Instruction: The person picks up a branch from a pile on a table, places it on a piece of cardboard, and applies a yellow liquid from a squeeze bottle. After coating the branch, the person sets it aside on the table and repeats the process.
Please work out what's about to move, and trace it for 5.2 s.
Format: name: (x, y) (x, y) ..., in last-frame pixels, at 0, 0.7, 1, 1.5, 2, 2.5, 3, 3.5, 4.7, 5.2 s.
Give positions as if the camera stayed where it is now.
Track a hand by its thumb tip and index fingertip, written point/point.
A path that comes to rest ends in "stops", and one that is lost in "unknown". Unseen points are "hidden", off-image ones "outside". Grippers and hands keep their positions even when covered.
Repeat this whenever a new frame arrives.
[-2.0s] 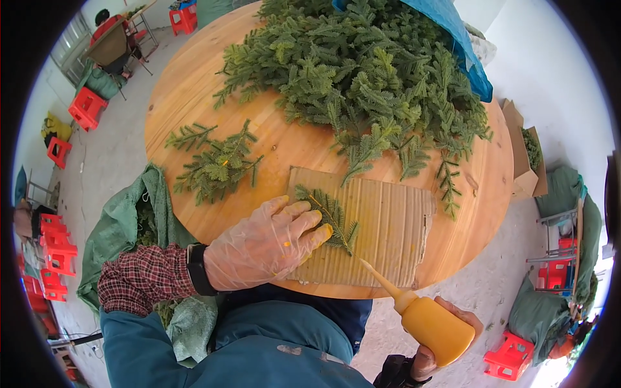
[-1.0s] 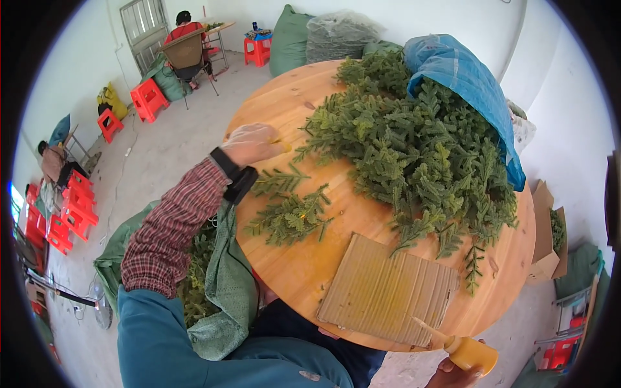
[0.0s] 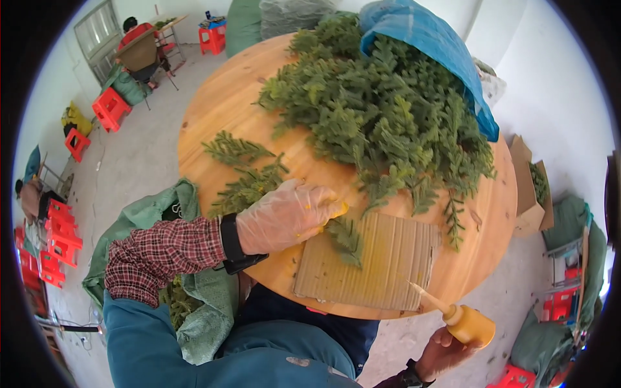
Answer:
yellow squeeze bottle: (468, 324) (420, 300) (413, 289) (417, 300) (419, 311) (415, 312) (421, 332) (433, 342) (458, 324) (464, 332)
left hand: (318, 227)/(339, 202) (320, 270)/(338, 251) stops
right hand: (479, 346)/(476, 317) (414, 325)/(439, 285) (410, 311)/(430, 274) (409, 320)/(437, 289) (404, 334)/(444, 299) (394, 333)/(443, 301) (403, 352)/(451, 322) (422, 363)/(450, 329) (457, 345)/(473, 314) (463, 350)/(476, 319)

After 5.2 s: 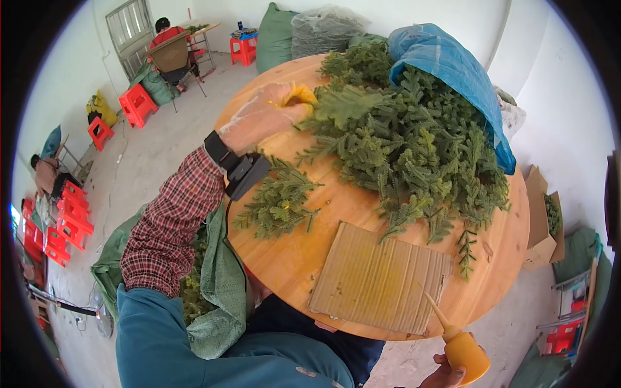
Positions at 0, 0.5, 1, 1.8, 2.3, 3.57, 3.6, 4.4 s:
yellow squeeze bottle: (465, 354) (469, 356) (437, 332) (426, 309) (419, 305) (413, 340) (413, 342) (454, 345)
small green fir sprig: (344, 104) (359, 252) (366, 253) stops
left hand: (305, 112)/(310, 106) (332, 240)/(351, 228) (340, 274)/(360, 261) (335, 275)/(361, 261) stops
right hand: (463, 371)/(478, 343) (469, 375)/(481, 349) (434, 356)/(452, 321) (416, 333)/(448, 304) (402, 327)/(445, 301) (390, 360)/(439, 340) (391, 362)/(439, 341) (457, 368)/(460, 340)

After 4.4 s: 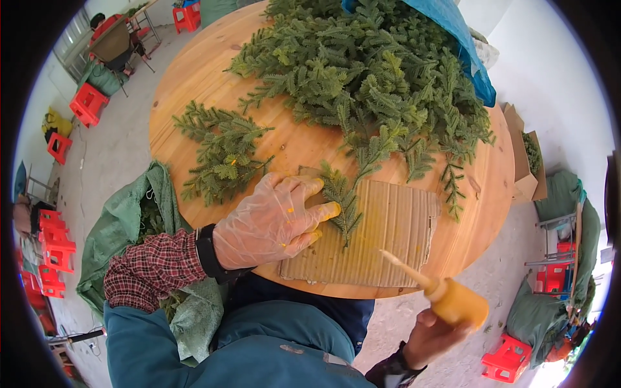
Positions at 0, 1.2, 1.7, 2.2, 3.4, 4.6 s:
yellow squeeze bottle: (454, 302) (422, 219) (422, 219) (422, 219) (422, 219) (454, 235)
small green fir sprig: (341, 201) (347, 258) (275, 264) (281, 289) (227, 126) (227, 126)
left hand: (309, 236)/(333, 207) (336, 257)/(351, 247) (304, 280)/(316, 279) (300, 301)/(312, 292) (203, 118)/(215, 92) (224, 60)/(229, 40)
right hand: (459, 327)/(458, 291) (351, 270)/(353, 261) (321, 294)/(322, 300) (325, 315)/(328, 316) (356, 327)/(363, 306) (436, 250)/(456, 226)

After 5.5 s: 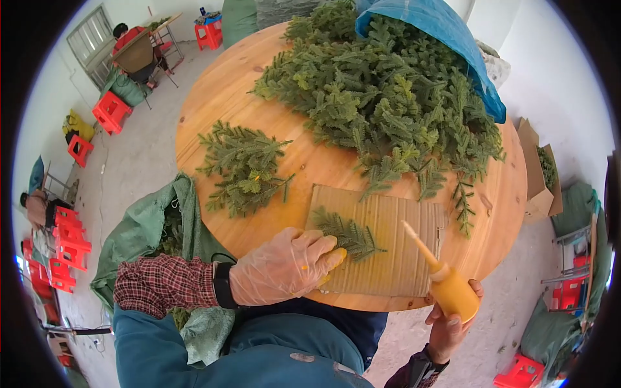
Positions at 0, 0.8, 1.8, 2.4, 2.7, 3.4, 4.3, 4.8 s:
yellow squeeze bottle: (452, 293) (408, 289) (406, 290) (425, 309) (437, 321) (468, 316) (465, 306) (463, 300)
small green fir sprig: (346, 235) (347, 234) (348, 232) (348, 230) (349, 233) (363, 238) hidden hidden
bunch of green fir sprigs: (244, 170) (244, 170) (244, 170) (244, 170) (244, 170) (244, 170) (255, 143) (115, 167)
left hand: (316, 277)/(339, 250) (322, 272)/(337, 252) (320, 279)/(339, 253) (321, 281)/(339, 253) (321, 280)/(341, 253) (336, 252)/(354, 224) (260, 151)/(262, 117) (118, 178)/(117, 161)
right hand: (460, 316)/(470, 278) (404, 312)/(441, 278) (394, 314)/(441, 281) (412, 333)/(459, 299) (425, 341)/(470, 310) (477, 340)/(487, 304) (482, 319)/(476, 297) (483, 316)/(474, 291)

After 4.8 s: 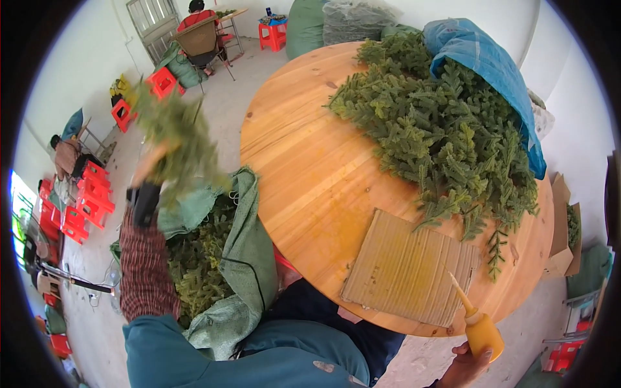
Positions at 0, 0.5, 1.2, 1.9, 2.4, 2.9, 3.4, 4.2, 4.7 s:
yellow squeeze bottle: (482, 334) (484, 336) (489, 341) (476, 346) (448, 344) (443, 339) (444, 337) (446, 362) (445, 379)
bunch of green fir sprigs: (178, 141) (211, 256) hidden hidden hidden hidden hidden hidden hidden
small green fir sprig: hidden hidden (447, 205) (405, 277) (404, 274) stops
left hand: (177, 152)/(180, 136) (205, 236)/(197, 201) (436, 206)/(442, 203) (374, 264)/(400, 246) (370, 285)/(389, 271) (371, 285)/(390, 271) unknown
right hand: (494, 352)/(489, 331) (495, 352)/(492, 332) (486, 363)/(492, 340) (488, 369)/(488, 338) (439, 360)/(469, 336) (430, 353)/(467, 334) (429, 350)/(467, 332) (430, 374)/(471, 357) outside/(469, 374)

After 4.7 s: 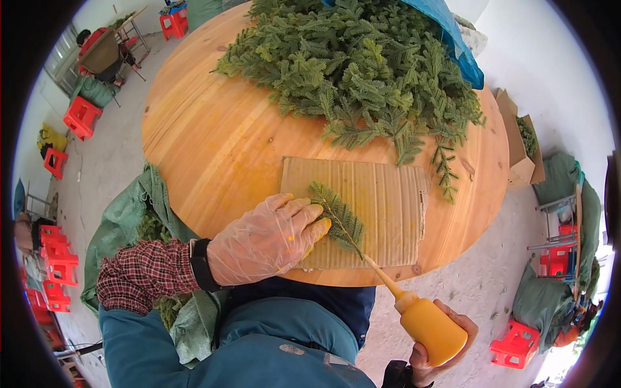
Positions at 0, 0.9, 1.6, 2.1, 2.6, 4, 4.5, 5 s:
yellow squeeze bottle: (430, 327) (441, 250) (441, 257) (456, 265) (446, 272) (401, 268) (402, 268) (415, 290)
small green fir sprig: (338, 217) (319, 211) (225, 172) stops
small green fir sprig: hidden hidden (317, 83) (328, 143) (331, 212) (326, 201) stops
left hand: (297, 252)/(322, 222) (284, 215)/(314, 187) (303, 77)/(310, 61) (300, 126)/(298, 124) (303, 212)/(319, 191) (295, 228)/(311, 207) (296, 227)/(312, 205) (297, 233)/(312, 204)
right hand: (414, 346)/(457, 313) (455, 272)/(444, 243) (461, 273)/(449, 248) (473, 284)/(463, 258) (462, 298)/(455, 263) (382, 293)/(428, 256) (379, 290)/(430, 256) (396, 313)/(444, 276)

